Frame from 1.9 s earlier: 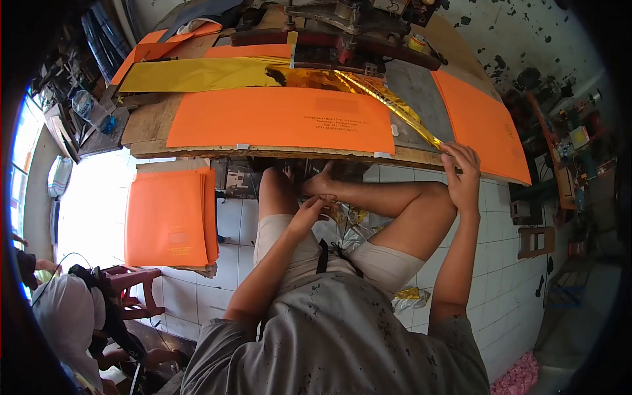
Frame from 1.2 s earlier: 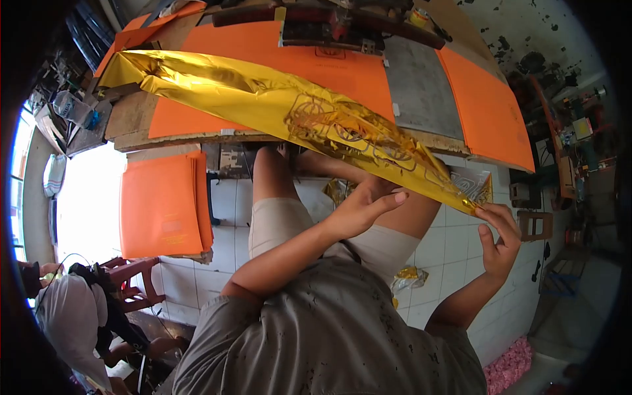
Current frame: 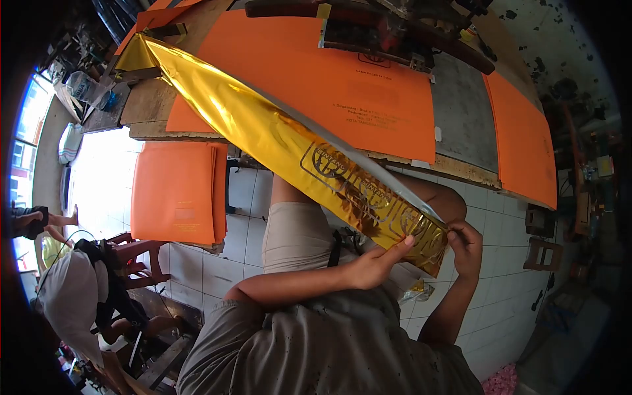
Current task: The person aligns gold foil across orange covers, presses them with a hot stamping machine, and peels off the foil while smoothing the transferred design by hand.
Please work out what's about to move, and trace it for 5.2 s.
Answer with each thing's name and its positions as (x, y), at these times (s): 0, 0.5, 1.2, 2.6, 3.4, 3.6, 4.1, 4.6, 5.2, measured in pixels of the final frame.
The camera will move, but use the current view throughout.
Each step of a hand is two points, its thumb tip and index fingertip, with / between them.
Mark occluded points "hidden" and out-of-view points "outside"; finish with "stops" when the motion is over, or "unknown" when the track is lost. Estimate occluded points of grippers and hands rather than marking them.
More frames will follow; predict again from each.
gold foil strip: (294, 150) (294, 140) (299, 131) (311, 129) (341, 75) (340, 61) (309, 47) (307, 47) (305, 41)
left hand: (409, 239)/(421, 245) (406, 240)/(422, 244) (407, 240)/(423, 244) (375, 281)/(393, 258) (230, 53)/(226, 36) (237, 45)/(230, 30) (242, 41)/(236, 28) (237, 39)/(234, 25) (293, 183)/(312, 192)
right hand: (447, 233)/(446, 229) (456, 225)/(456, 229) (466, 217)/(467, 223) (474, 213)/(476, 219) (496, 123)/(506, 131) (490, 100)/(499, 107) (484, 85)/(495, 93) (485, 85)/(494, 89) (462, 116)/(466, 103)

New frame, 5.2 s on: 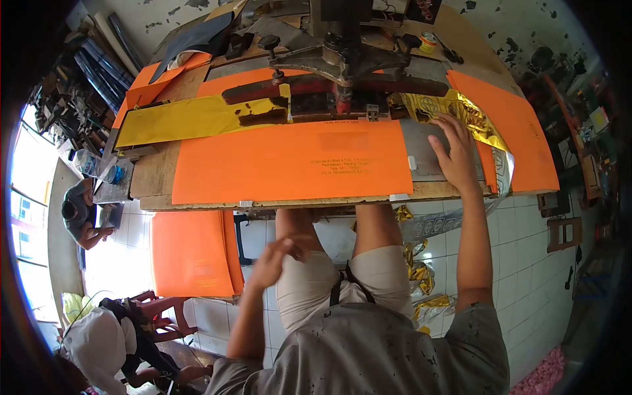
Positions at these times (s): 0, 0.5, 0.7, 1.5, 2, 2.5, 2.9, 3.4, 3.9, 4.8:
gold foil strip: (272, 107) (272, 107) (285, 109) (297, 154) (278, 216) (225, 306) (227, 303) (239, 288) (270, 234) (270, 234)
left hand: (288, 238)/(308, 241) (320, 245)/(334, 243) (319, 247)/(331, 243) (347, 264)/(356, 243) (333, 278)/(334, 249) (162, 309)/(164, 285) (156, 290)/(161, 278) (162, 276)/(157, 267) (218, 189)/(208, 174) (166, 181)/(156, 159)
right hand: (431, 139)/(434, 123) (425, 147)/(419, 128) (422, 142)/(412, 124) (434, 221)/(428, 201) (375, 309)/(368, 295) (450, 219)/(464, 202) (443, 217)/(464, 199) (448, 218)/(463, 198) (400, 168)/(416, 150) (405, 165)/(409, 150)

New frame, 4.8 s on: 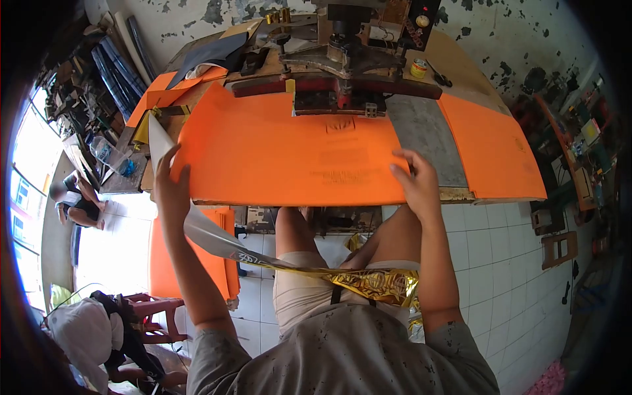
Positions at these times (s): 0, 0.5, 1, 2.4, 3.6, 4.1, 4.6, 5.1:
orange cover: (291, 148) (299, 181) (302, 157) (302, 156) (302, 159) (299, 164) (301, 170) (299, 183)
left hand: (185, 168)/(178, 148) (226, 214)/(212, 192) (347, 209)/(341, 178) (335, 212)/(326, 181) (349, 187)/(337, 159) (347, 184)/(335, 159) (223, 202)/(198, 194) (209, 204)/(184, 199)
right hand: (392, 166)/(395, 155) (387, 241)/(389, 227) (396, 220)/(401, 209) (344, 216)/(350, 191) (357, 210)/(368, 183) (357, 209)/(368, 181) (382, 207)/(397, 189) (394, 220)/(393, 217)

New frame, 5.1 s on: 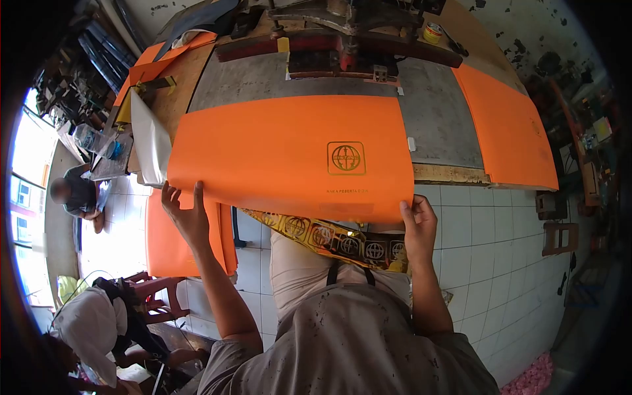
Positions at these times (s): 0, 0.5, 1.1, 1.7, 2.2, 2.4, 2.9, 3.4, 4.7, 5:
orange cover: (294, 158) (290, 188) (509, 154) (506, 126) stops
orange cover: (170, 247) (170, 247) (170, 247) (170, 247) (170, 247) (170, 247) (187, 238) (189, 240) (213, 279) (298, 238)
left hand: (196, 184)/(169, 181) (159, 214)/(148, 198) (473, 180)/(466, 148) (253, 246)/(255, 248) (228, 236)/(213, 232) (222, 238)/(214, 235) (213, 240)/(210, 239) (202, 235)/(202, 241) (195, 291)/(187, 281) (161, 273)/(160, 258)
right hand: (403, 203)/(402, 199) (398, 207)/(404, 178) (583, 138)/(585, 132) (515, 153)/(524, 144) (515, 157)/(527, 147) (469, 184)/(481, 163) (452, 185)/(475, 173) (451, 185)/(473, 173) (209, 295)/(192, 285) (373, 205)/(342, 182)

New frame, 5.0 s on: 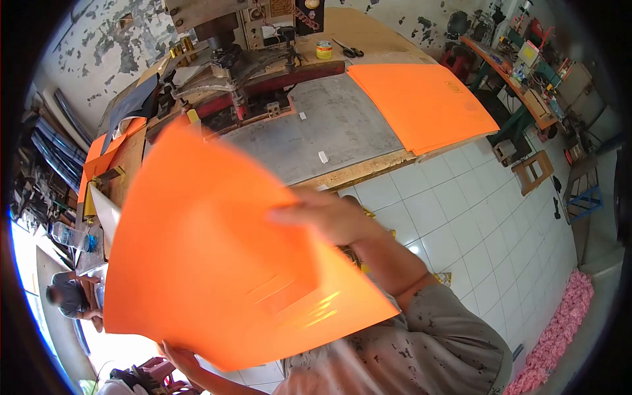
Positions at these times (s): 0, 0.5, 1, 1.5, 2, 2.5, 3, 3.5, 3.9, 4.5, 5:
orange cover: (222, 257) (252, 219) (228, 175) (213, 165) (222, 165) (222, 167) (226, 166) (227, 167) (226, 172) (218, 177) (218, 177)
left hand: (160, 340)/(156, 329) (155, 251)/(145, 234) (129, 191)/(115, 181) (206, 234)/(196, 220) (211, 235)/(202, 220) (205, 233)/(198, 222) (192, 234)/(178, 217) (197, 238)/(177, 223) (196, 238)/(178, 220) (193, 240)/(171, 223) (192, 239)/(170, 221)
right hand: (271, 216)/(250, 208) (349, 166)/(344, 148) (318, 130)/(319, 113) (319, 198)/(314, 171) (322, 197)/(319, 171) (326, 196)/(323, 173) (331, 200)/(329, 168) (330, 207)/(327, 177) (329, 203)/(326, 177) (324, 206)/(329, 165) (325, 202)/(337, 158)

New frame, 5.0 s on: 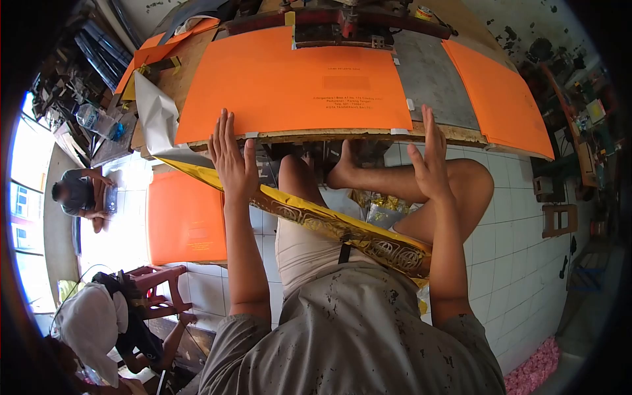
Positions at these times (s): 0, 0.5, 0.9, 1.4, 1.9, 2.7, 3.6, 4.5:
left hand: (250, 138)/(230, 113) (253, 134)/(234, 111) (259, 130)/(251, 117) (258, 132)/(253, 126) (259, 131)/(254, 123) (333, 168)/(328, 149) (353, 219)/(327, 155) (379, 217)/(353, 154)
right hand: (409, 145)/(430, 110) (404, 144)/(416, 112) (403, 142)/(404, 121) (402, 149)/(404, 129) (402, 150)/(405, 130) (367, 182)/(360, 167) (368, 235)/(339, 175) (391, 213)/(360, 149)

